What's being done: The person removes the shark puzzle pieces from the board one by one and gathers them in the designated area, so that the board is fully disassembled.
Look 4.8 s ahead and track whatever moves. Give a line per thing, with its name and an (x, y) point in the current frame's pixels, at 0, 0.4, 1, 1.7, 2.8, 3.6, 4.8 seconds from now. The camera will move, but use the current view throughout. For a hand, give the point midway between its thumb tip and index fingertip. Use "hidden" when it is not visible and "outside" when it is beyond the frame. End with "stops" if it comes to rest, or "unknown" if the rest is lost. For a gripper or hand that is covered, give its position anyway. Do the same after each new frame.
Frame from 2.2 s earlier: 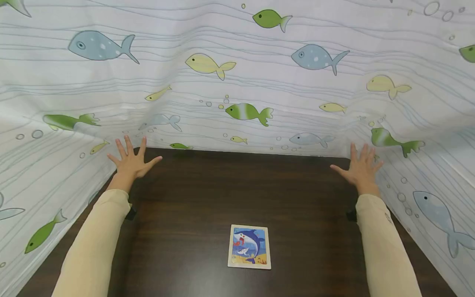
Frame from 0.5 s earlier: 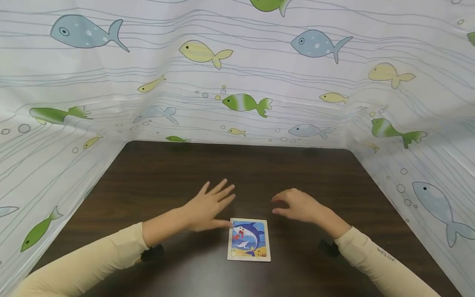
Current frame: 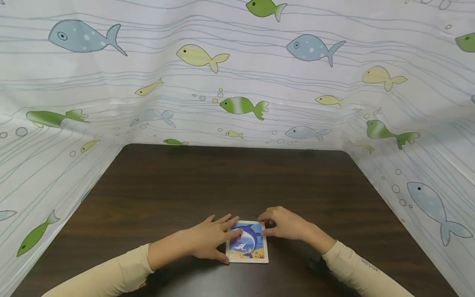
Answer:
left hand: (233, 250) (230, 254) (229, 259) (228, 260) (245, 260) stops

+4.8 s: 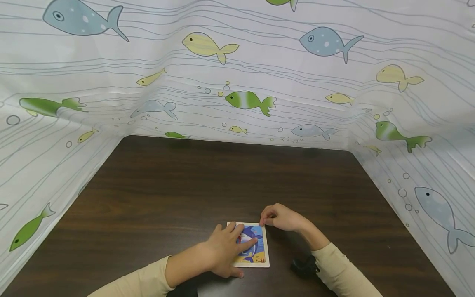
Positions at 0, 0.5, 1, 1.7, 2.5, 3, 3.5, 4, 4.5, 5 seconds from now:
light blue corner puzzle piece: (258, 231) (258, 231) (258, 230) (266, 225) (272, 220) (271, 221) hidden hidden hidden hidden
dark blue shark-back puzzle piece: (248, 230) (248, 230) (248, 230) (248, 230) (248, 230) (248, 230) (248, 230) (248, 230) (247, 232) (260, 221)
right hand: (259, 226) (257, 226) (257, 228) (265, 220) (272, 216) (269, 216) (253, 233) (250, 235) (248, 234) (263, 222)

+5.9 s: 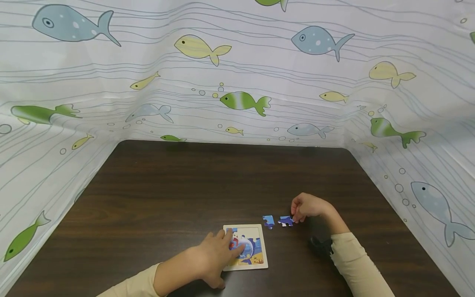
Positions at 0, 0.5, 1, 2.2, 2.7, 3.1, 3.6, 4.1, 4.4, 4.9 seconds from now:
right hand: (292, 219) (288, 215) (247, 230) (239, 232) (238, 231) (237, 230) (234, 231) (230, 233) stops

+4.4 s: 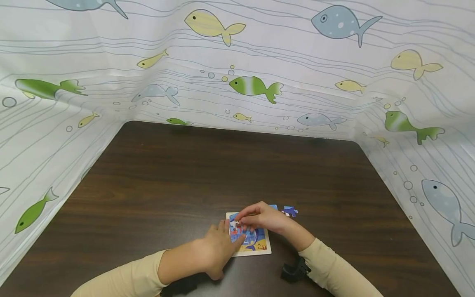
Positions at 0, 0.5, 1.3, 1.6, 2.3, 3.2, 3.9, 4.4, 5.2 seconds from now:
blue and white shark-nose puzzle piece: (235, 220) (236, 220) (267, 210) (297, 206) (309, 209) stops
blue striped shark-body puzzle piece: (260, 234) (260, 234) (260, 234) (260, 234) (260, 234) (260, 234) (260, 234) (262, 231) (269, 226)
left hand: (230, 261) (230, 261) (232, 260) (232, 260) (233, 259) (236, 256) (242, 264) stops
right hand: (234, 223) (233, 225) (267, 212) (296, 210) (308, 212) (294, 212) (261, 228) (262, 229) (270, 223)

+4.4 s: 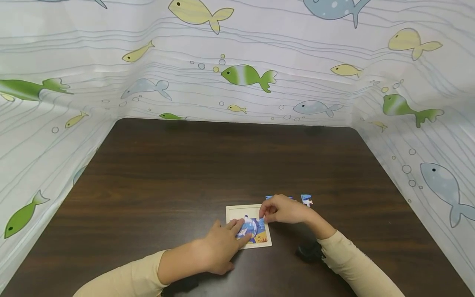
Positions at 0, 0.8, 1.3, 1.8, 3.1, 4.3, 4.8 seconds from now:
blue striped shark-body puzzle piece: (260, 224) (267, 219) (302, 214) (311, 218) stops
right hand: (260, 222) (267, 216) (305, 211) (315, 214) (258, 213) (245, 216) (246, 218)

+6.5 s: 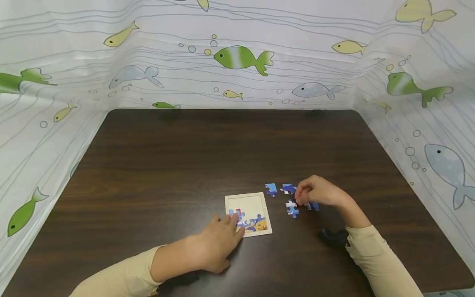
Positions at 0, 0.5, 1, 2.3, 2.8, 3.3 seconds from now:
right hand: (296, 201) (266, 200) (237, 211) (237, 213) (237, 210) (233, 214)

